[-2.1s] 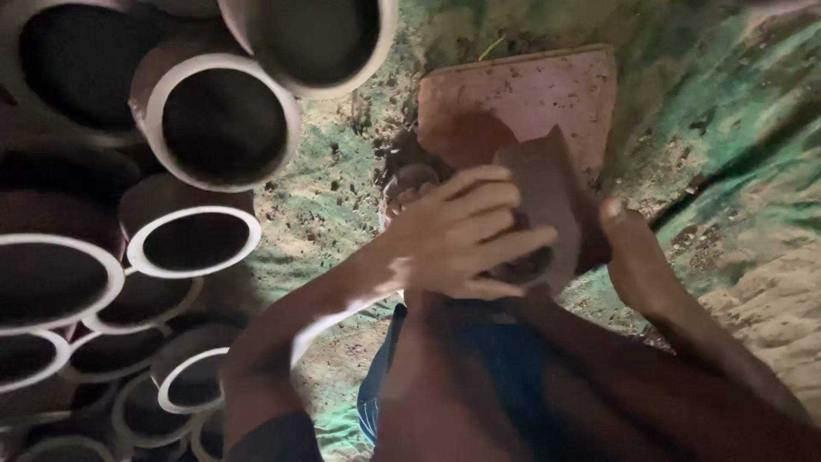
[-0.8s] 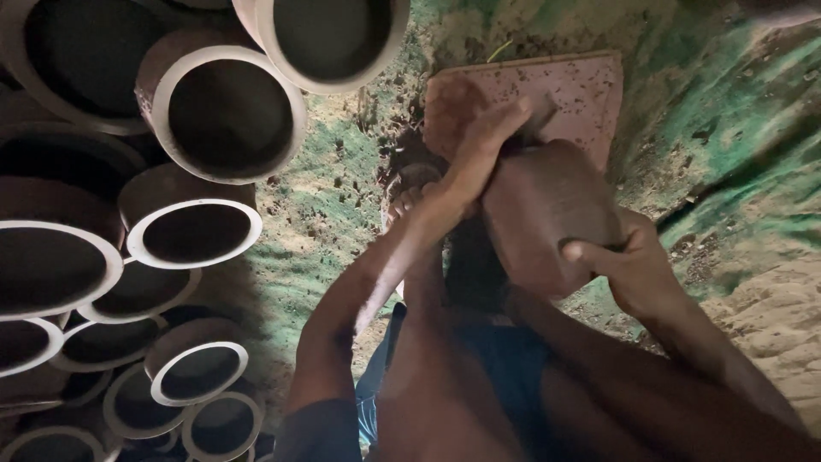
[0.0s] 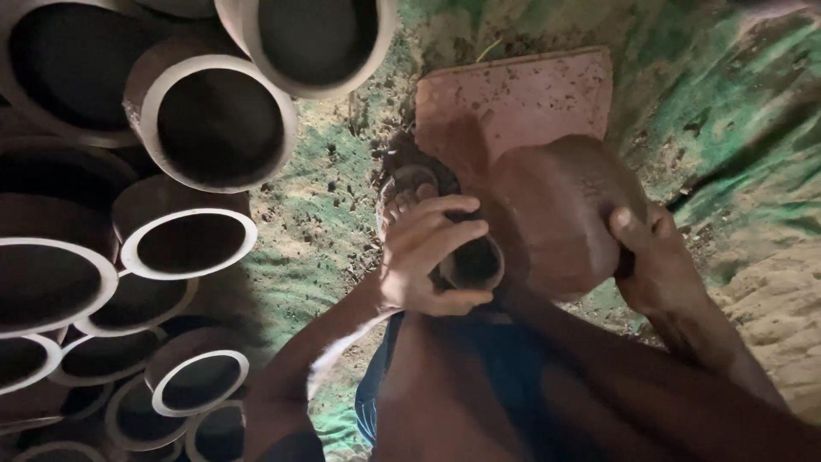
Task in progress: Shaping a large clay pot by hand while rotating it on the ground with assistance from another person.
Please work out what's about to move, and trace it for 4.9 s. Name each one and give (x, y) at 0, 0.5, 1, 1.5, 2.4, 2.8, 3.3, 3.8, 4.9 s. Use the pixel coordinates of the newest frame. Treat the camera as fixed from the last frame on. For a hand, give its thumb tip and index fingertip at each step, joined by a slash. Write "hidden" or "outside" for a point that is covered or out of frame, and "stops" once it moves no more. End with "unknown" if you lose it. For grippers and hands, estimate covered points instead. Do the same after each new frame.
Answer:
small ring-shaped scraper: (472, 262) (543, 252) (545, 254) (532, 235) (526, 202) (544, 267) (572, 271) (460, 150) (506, 270)
left hand: (490, 298)/(480, 223) (544, 296)/(574, 226) (542, 292)/(580, 225) (543, 277)/(551, 192) (537, 243)/(547, 161) (579, 310)/(586, 216) (583, 318)/(593, 239) (426, 148)/(445, 122) (531, 314)/(570, 234)
right hand: (628, 213)/(596, 214) (631, 201)/(572, 225) (634, 204)/(579, 236) (646, 190)/(589, 197) (669, 198)/(588, 185) (669, 171)/(609, 159) (662, 171)/(607, 161) (670, 173)/(621, 157) (638, 216)/(589, 181)

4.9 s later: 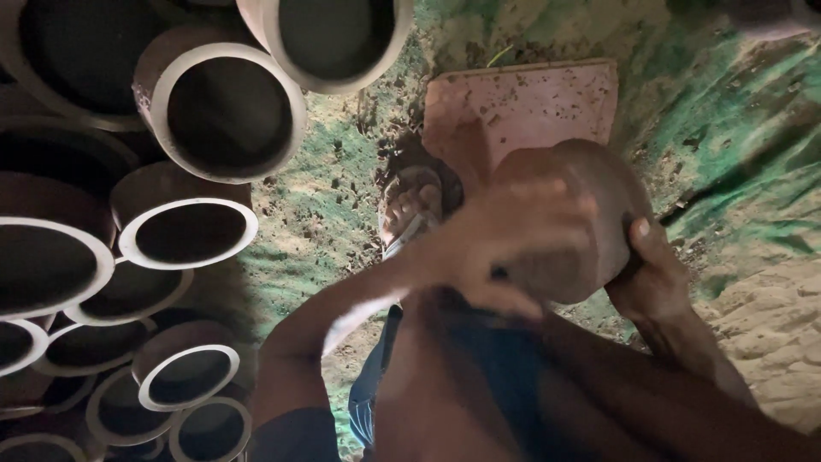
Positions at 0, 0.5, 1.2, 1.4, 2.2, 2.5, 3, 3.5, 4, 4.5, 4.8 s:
wide brown clay pot: (571, 221) (582, 220) (583, 210) (578, 215) (578, 218) (582, 213) (600, 200) (623, 188) (629, 186) (621, 194) (623, 193)
small ring-shaped scraper: (516, 269) (512, 122) (557, 340) (572, 287) (506, 127) (533, 155) (540, 292) (554, 205) (548, 261) (506, 151) (523, 176)
left hand: (539, 314)/(582, 235) (475, 118)/(525, 103) (538, 367)/(585, 313) (566, 323)/(598, 257) (475, 124)/(510, 110) (538, 187)/(540, 123) (547, 321)/(549, 250) (574, 253)/(552, 161) (565, 292)/(558, 219) (487, 154)/(510, 132) (520, 214)/(523, 144)
right hand: (645, 221)/(595, 187) (662, 225)/(610, 195) (656, 205)/(597, 185) (648, 219)/(596, 189) (625, 266)/(604, 218) (650, 223)/(606, 190) (684, 206)/(633, 174) (713, 227)/(661, 189) (740, 206)/(673, 159) (735, 221)/(667, 175) (735, 192)/(666, 156)

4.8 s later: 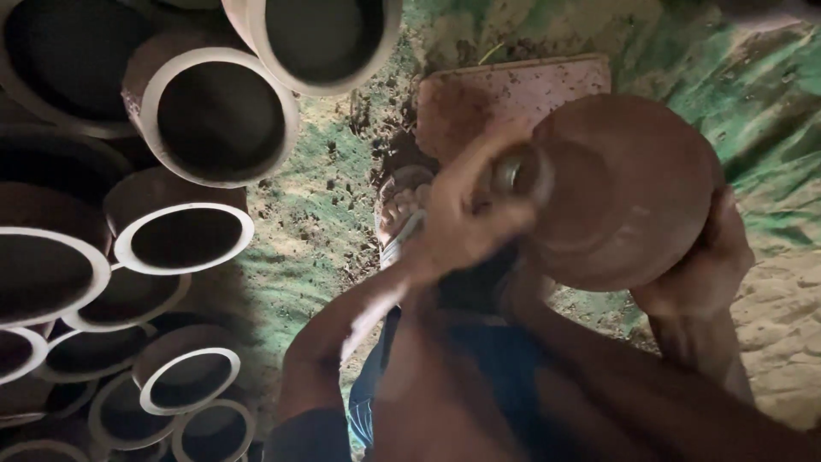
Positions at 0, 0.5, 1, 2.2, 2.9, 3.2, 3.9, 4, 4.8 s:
wide brown clay pot: (621, 193) (613, 192) (625, 189) (607, 191) (612, 186) (609, 195) (573, 205) (587, 204) (618, 183)
small ring-shaped scraper: (520, 176) (549, 270) (567, 216) (495, 154) (559, 233) (551, 150) (517, 107) (521, 100) (548, 256)
left hand: (517, 213)/(520, 144) (560, 309)/(562, 233) (588, 268)/(573, 168) (521, 189)/(498, 128) (571, 280)/(560, 191) (567, 192)/(551, 120) (509, 117)/(526, 80) (522, 110)/(534, 72) (555, 304)/(556, 223)
right hand: (734, 190)/(664, 155) (724, 185)/(656, 145) (668, 231)/(663, 209) (708, 185)/(654, 166) (702, 200)/(645, 164) (680, 223)/(629, 189) (664, 200)/(616, 173) (671, 198)/(625, 172) (715, 205)/(665, 150)

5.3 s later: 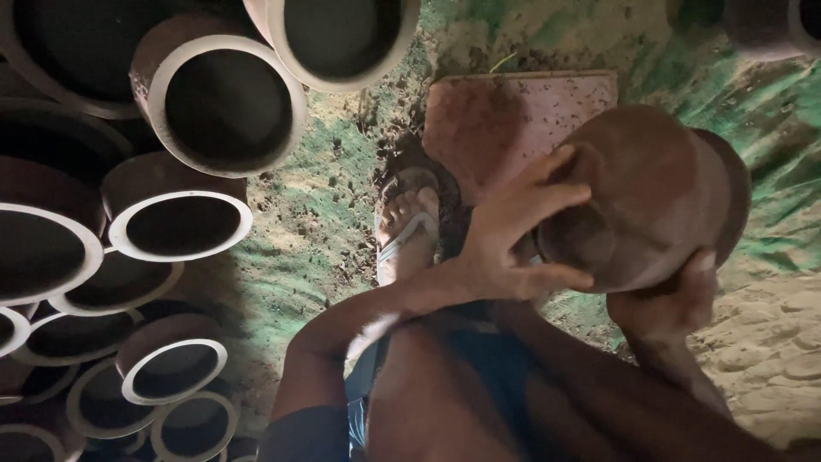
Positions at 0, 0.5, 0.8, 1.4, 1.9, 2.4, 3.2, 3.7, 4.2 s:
wide brown clay pot: (644, 199) (626, 217) (620, 213) (656, 213) (656, 210) (665, 209) (654, 213) (643, 213) (638, 215)
small ring-shaped scraper: (576, 237) (525, 131) (532, 122) (506, 156) (590, 232) (527, 247) (530, 228) (570, 268) (517, 170)
left hand: (586, 291)/(580, 190) (527, 136)/(529, 104) (500, 123)/(531, 118) (526, 182)/(509, 125) (604, 287)/(591, 184) (537, 280)/(517, 216) (538, 271)/(537, 189) (588, 307)/(591, 223) (501, 171)/(524, 144)
right hand: (699, 254)/(662, 233) (683, 257)/(650, 239) (684, 256)/(647, 238) (689, 320)/(653, 296) (700, 332)/(660, 304) (712, 278)/(663, 248) (729, 268)/(690, 222) (740, 258)/(686, 203) (596, 235)/(580, 235)

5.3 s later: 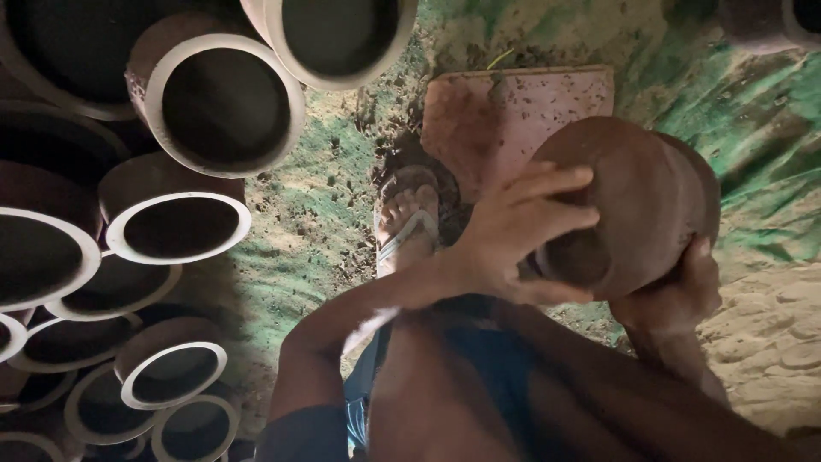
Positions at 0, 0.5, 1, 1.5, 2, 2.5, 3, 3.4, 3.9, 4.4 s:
wide brown clay pot: (622, 209) (621, 220) (605, 224) (622, 210) (621, 215) (680, 189) (729, 257) outside outside outside
small ring-shaped scraper: (572, 255) (514, 146) (559, 121) (560, 277) (551, 134) (486, 169) hidden hidden hidden hidden
left hand: (588, 302)/(590, 219) (517, 162)/(530, 126) (558, 168)/(564, 103) (569, 315)/(575, 242) (555, 174)/(554, 106) (497, 187)/(496, 145) (606, 134)/(623, 113) (800, 79)/(794, 86) outside (706, 167)/(732, 174)
right hand: (702, 247)/(664, 211) (685, 266)/(655, 250) (703, 224)/(645, 185) (732, 223)/(674, 171) (678, 268)/(667, 243) (731, 252)/(699, 210) (778, 224)/(714, 160) (745, 263)/(694, 211) outside (748, 271)/(676, 213)

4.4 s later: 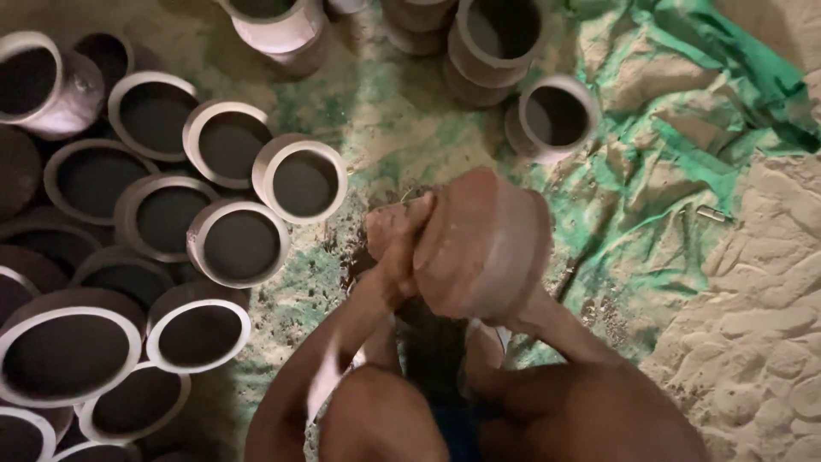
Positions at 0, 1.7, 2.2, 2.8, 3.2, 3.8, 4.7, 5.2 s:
wide brown clay pot: (481, 244) (13, 253) (25, 300) (59, 240) (59, 240) (59, 240) (59, 240) hidden
small ring-shaped scraper: hidden (427, 289) (427, 289) (431, 302) (427, 272) (492, 336) (471, 299) (530, 297)
smaller dark clay pot: (552, 118) (552, 118) (552, 118) (498, 129) (514, 214) (480, 217) (428, 255) (449, 261)
left hand: (427, 195)/(461, 203) (114, 261)/(107, 252) (135, 311)/(123, 310) (425, 306)/(414, 278) (432, 271)/(416, 252) (481, 337)/(487, 306) (450, 285)/(456, 282) (526, 288)/(525, 279)
right hand: (523, 252)/(487, 242) (504, 339)/(484, 341) (506, 188)/(512, 150) (533, 170)/(552, 169) (565, 251)/(568, 248) (515, 261)/(521, 259) (462, 281)/(470, 251) (526, 262)/(523, 257)

